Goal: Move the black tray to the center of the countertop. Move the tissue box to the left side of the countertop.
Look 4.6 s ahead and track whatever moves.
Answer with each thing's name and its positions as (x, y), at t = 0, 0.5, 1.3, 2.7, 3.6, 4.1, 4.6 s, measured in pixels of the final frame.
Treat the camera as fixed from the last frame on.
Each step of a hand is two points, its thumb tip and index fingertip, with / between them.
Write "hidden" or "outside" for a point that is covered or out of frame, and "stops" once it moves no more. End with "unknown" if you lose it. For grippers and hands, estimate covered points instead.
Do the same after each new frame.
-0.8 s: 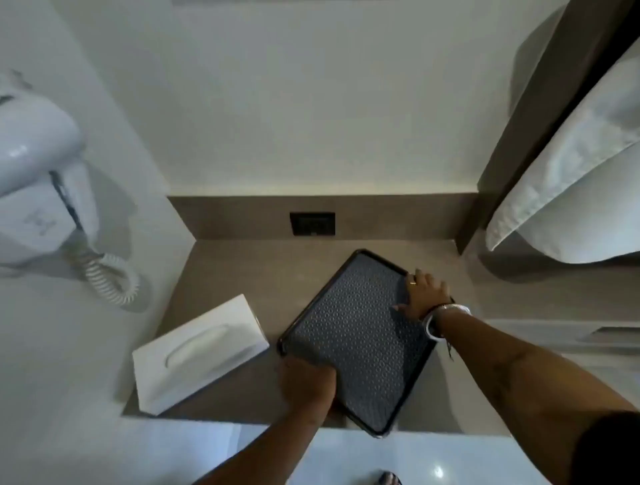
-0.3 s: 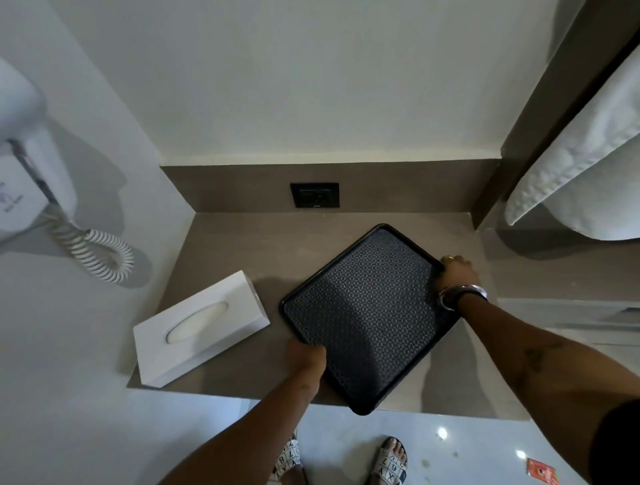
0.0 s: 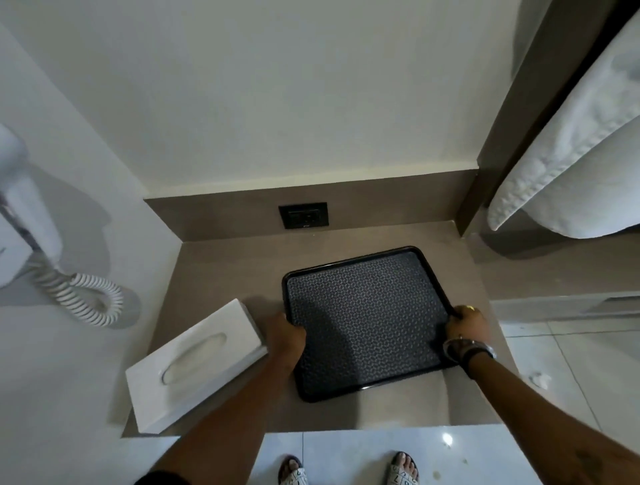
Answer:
black textured tray: (366, 320) (360, 320) (357, 306) (349, 274) stops
white tissue box: (194, 363) (194, 363) (194, 363) (196, 358) (185, 292) (177, 289) (174, 278)
left hand: (296, 328)/(300, 334) (297, 316)/(283, 314) (343, 394)/(323, 356) (225, 385)/(201, 314) (215, 295)/(162, 275) (217, 291)/(178, 270) (213, 303)/(185, 275)
right hand: (454, 323)/(450, 318) (438, 335)/(453, 327) (368, 376)/(384, 344) (289, 400)/(293, 355) (279, 405)/(282, 355) stops

